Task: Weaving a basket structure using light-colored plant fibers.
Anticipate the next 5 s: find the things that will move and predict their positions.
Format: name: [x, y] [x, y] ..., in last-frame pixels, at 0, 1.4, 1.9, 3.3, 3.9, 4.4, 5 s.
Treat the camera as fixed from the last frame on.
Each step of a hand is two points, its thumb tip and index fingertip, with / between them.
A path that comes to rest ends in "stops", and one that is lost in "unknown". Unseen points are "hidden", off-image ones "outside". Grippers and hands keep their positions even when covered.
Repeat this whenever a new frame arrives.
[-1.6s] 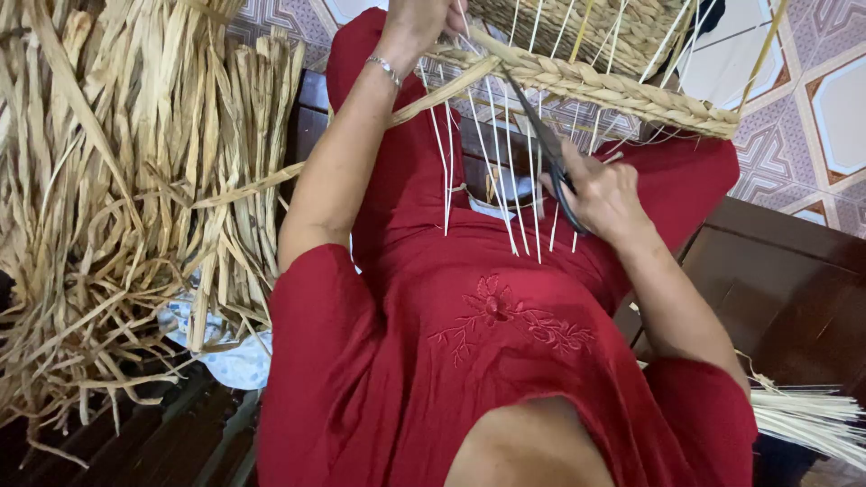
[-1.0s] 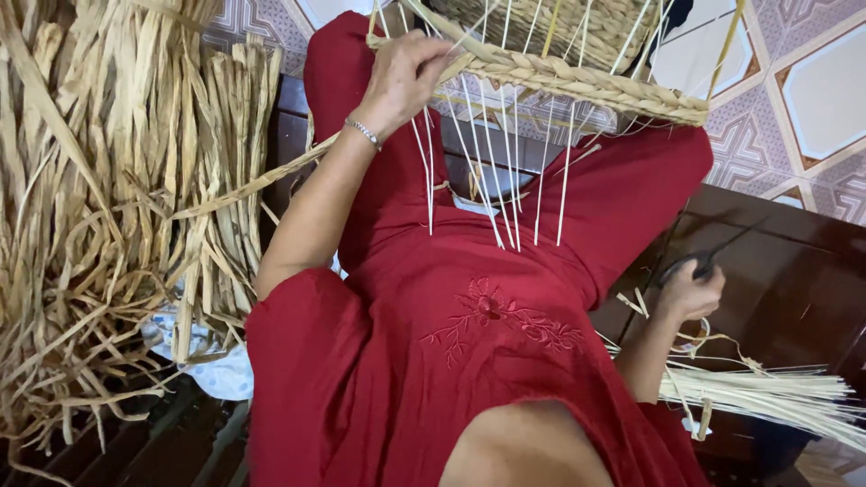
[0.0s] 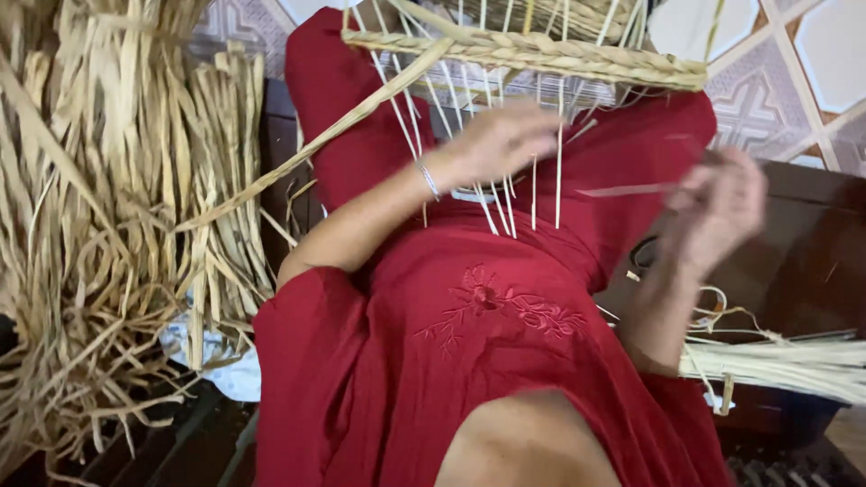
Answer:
partly woven basket frame: [525, 54] [526, 69] [533, 73] [537, 69] [542, 72] stops
thin white stick: [643, 188] [410, 133] [409, 130] [378, 51] [404, 107] stops
left hand: [545, 146]/[561, 126] [453, 29]/[439, 30] [403, 80]/[396, 69] [378, 36]/[417, 44] [380, 55]/[369, 52] [390, 60]/[394, 39] [394, 19]/[400, 26]
right hand: [731, 164]/[723, 150] [454, 54]/[446, 41] [452, 35]/outside [436, 33]/[431, 28] [445, 26]/[445, 33] [431, 26]/[417, 13] [434, 32]/[428, 21]

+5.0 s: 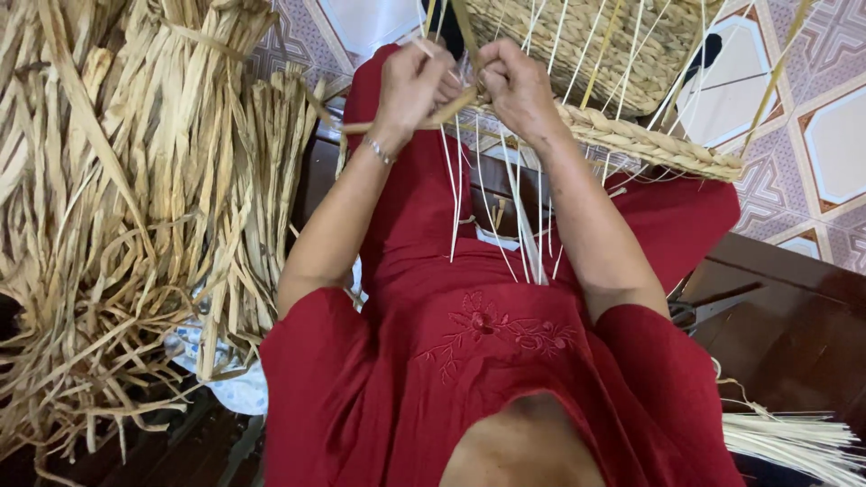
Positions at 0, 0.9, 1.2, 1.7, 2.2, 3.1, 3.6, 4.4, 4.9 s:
partly woven basket frame: [582, 124] [566, 124] [561, 123] [559, 118] [550, 117] [556, 119] [566, 122] [582, 124] [588, 128]
dried tan fiber strand: hidden hidden hidden hidden [188, 157] [340, 53] [415, 45] [392, 14] [310, 22]
left hand: [446, 56]/[451, 62] [374, 93]/[371, 93] [249, 104]/[243, 103] [275, 124]/[271, 127] [360, 38]/[358, 47] [427, 109]/[418, 88] [370, 29]/[377, 4] [452, 46]/[448, 58] [444, 77]/[423, 52]
right hand: [481, 72]/[477, 62] [469, 68]/[465, 66] [469, 70]/[471, 70] [469, 66]/[468, 67] [461, 78]/[462, 76] [458, 59]/[462, 35] [449, 79]/[443, 73] [461, 67]/[453, 65] [469, 60]/[473, 69]

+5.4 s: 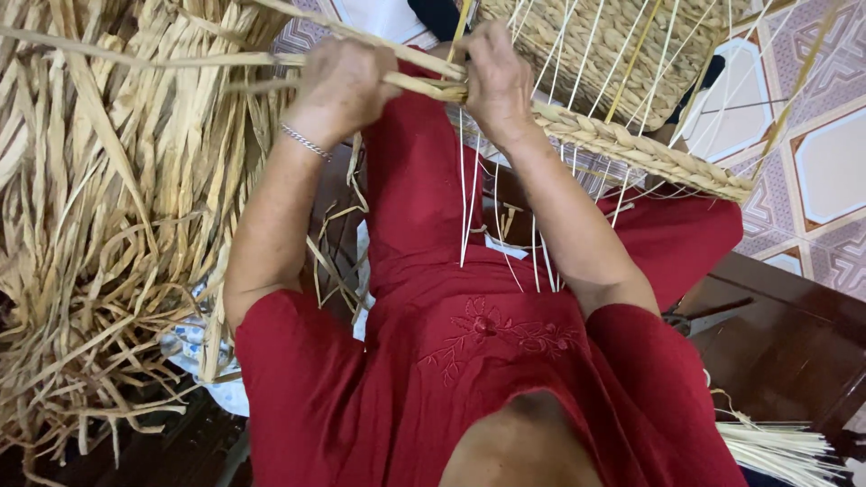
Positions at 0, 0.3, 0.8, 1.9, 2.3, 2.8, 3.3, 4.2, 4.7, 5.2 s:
partly woven basket frame: [595, 135] [585, 136] [596, 141] [591, 140] [589, 143] [595, 144] [598, 143] [401, 75] [312, 86] [490, 38]
thin white stick: hidden hidden hidden hidden hidden hidden hidden hidden [569, 55] [701, 82]
dried tan fiber strand: [345, 32] [259, 13] [470, 12] [409, 3] [387, 8] [354, 22] [376, 21] [138, 106] [94, 201] hidden
left hand: [401, 89]/[387, 77] [412, 12]/[398, 2] [437, 70]/[441, 68] [397, 10]/[399, 11] [378, 5]/[381, 21] outside [413, 56]/[414, 48] [246, 122]/[216, 107] [182, 184]/[157, 180] [271, 16]/[281, 20]
right hand: [470, 63]/[468, 45] [448, 77]/[447, 64] [467, 62]/[485, 23] [471, 58]/[475, 27] [475, 68]/[481, 34] [472, 66]/[479, 32] [472, 75]/[463, 51] [575, 30]/[563, 20] [581, 86]/[593, 81] [779, 39]/[766, 55]

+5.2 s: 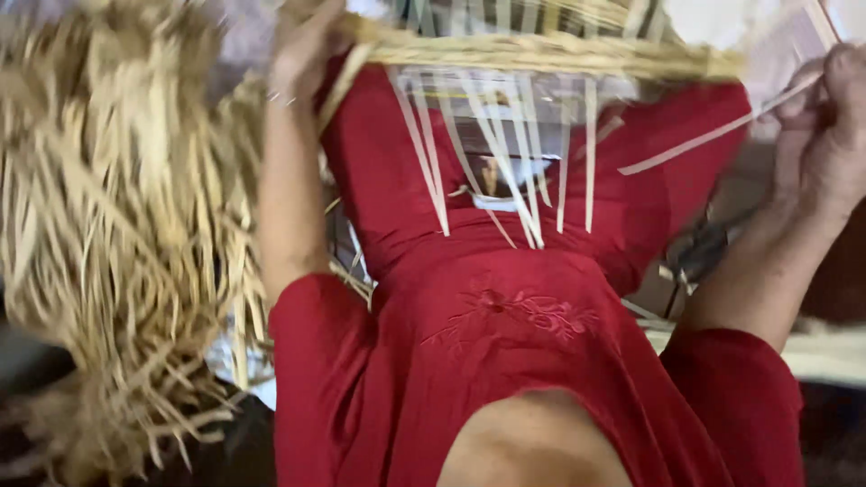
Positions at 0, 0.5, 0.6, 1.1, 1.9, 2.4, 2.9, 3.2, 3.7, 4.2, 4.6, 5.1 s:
partly woven basket frame: [541, 54] [617, 141] [609, 144] [599, 146] [593, 145] [599, 150] [600, 150] [601, 151] [602, 145] [600, 146] [602, 146] [606, 149]
thin white stick: [751, 116] [458, 97] [449, 102] [443, 106] [450, 92] [454, 104] [459, 104] [450, 104] [469, 74] [455, 92] [458, 85] [484, 56]
left hand: [335, 10]/[342, 15] [456, 29]/[461, 38] [462, 30]/[463, 44] [469, 76]/[462, 60] [464, 82]/[469, 65] [463, 89]/[469, 60] [476, 83]/[472, 46] [471, 87]/[462, 39] [470, 95]/[473, 89] [457, 57]/[458, 64] [464, 49]/[476, 39] [490, 40]/[500, 55]
right hand: [833, 84]/[818, 97] [483, 41]/[481, 48] [464, 65]/[464, 72] [474, 67]/[469, 72] [466, 112]/[466, 105] [493, 48]/[472, 32] [433, 63]/[442, 22] [442, 34]/[452, 37] [473, 14]/[471, 11] [483, 16]/[477, 18] [512, 41]/[507, 34] [512, 39]/[505, 51]

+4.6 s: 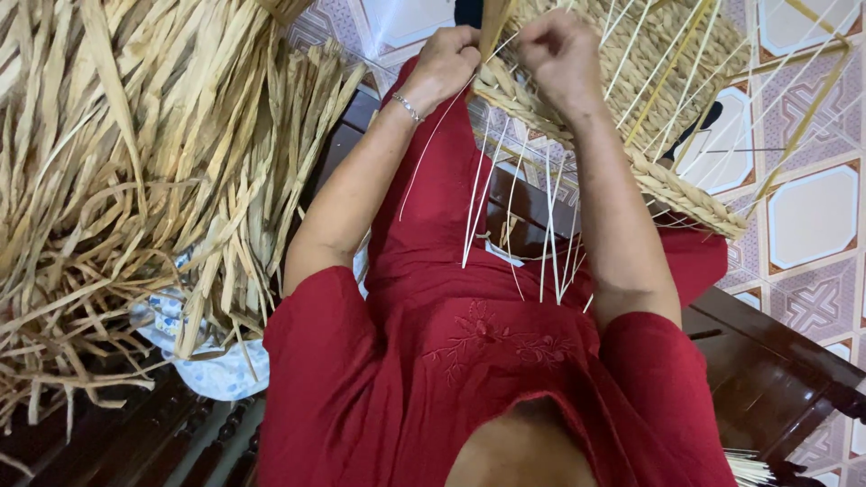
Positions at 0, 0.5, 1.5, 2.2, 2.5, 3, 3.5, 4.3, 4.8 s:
thin white stick: [467, 84] [495, 56] [460, 107] [445, 118] [459, 104] [464, 97] [471, 90] [448, 115] [455, 110]
left hand: [475, 47]/[487, 37] [503, 40]/[511, 56] [483, 56]/[484, 59] [484, 61]/[499, 33] [497, 77]/[492, 54] [506, 59]/[504, 47] [498, 45]/[502, 28] [515, 67]/[507, 58] [512, 56]/[511, 50]
right hand: [527, 44]/[524, 36] [524, 41]/[515, 52] [543, 85]/[541, 98] [522, 189]/[502, 182] [535, 88]/[526, 83] [504, 116]/[513, 102] [516, 82]/[514, 72] [530, 87]/[546, 53] [535, 100]/[556, 104]

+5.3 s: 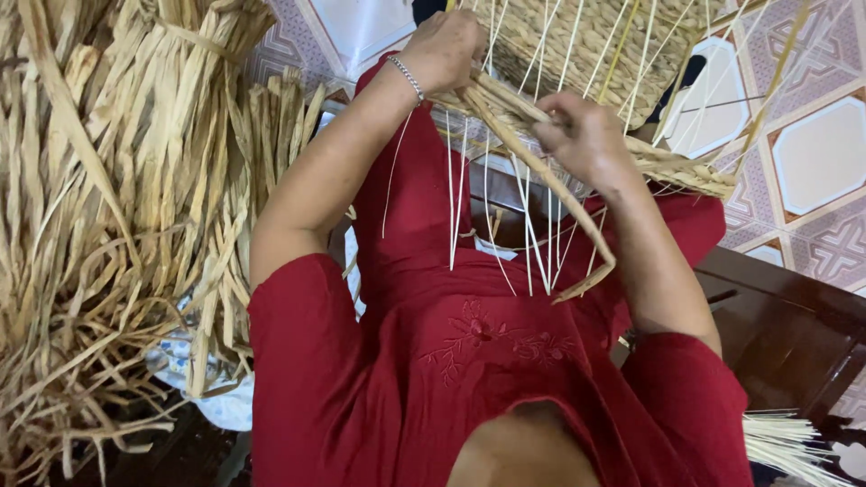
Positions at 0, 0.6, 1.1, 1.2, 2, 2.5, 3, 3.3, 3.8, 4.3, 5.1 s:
partly woven basket frame: [585, 143] [580, 144] [565, 139] [565, 138] [586, 150] [586, 151] [583, 147] [582, 150] [584, 146] [586, 147] [572, 144]
thin white stick: [410, 115] [418, 102] [414, 107] [408, 108] [404, 129] [392, 150] [409, 110] [393, 154] [390, 157] [402, 81] [400, 82]
left hand: [468, 75]/[475, 57] [474, 64]/[483, 59] [488, 110]/[474, 89] [498, 95]/[472, 84] [477, 55]/[480, 31] [490, 35]/[482, 10] [475, 83]/[499, 65] [515, 126]/[489, 100] [498, 92]/[493, 82] [501, 75]/[519, 24] [539, 107]/[508, 109]
right hand: [537, 132]/[533, 123] [537, 131]/[533, 130] [571, 49]/[559, 38] [565, 61]/[565, 61] [524, 130]/[530, 127] [524, 141]/[534, 137] [560, 89]/[563, 93] [553, 74]/[566, 79] [526, 95]/[535, 77] [543, 123]/[549, 118] [593, 98]/[595, 104]

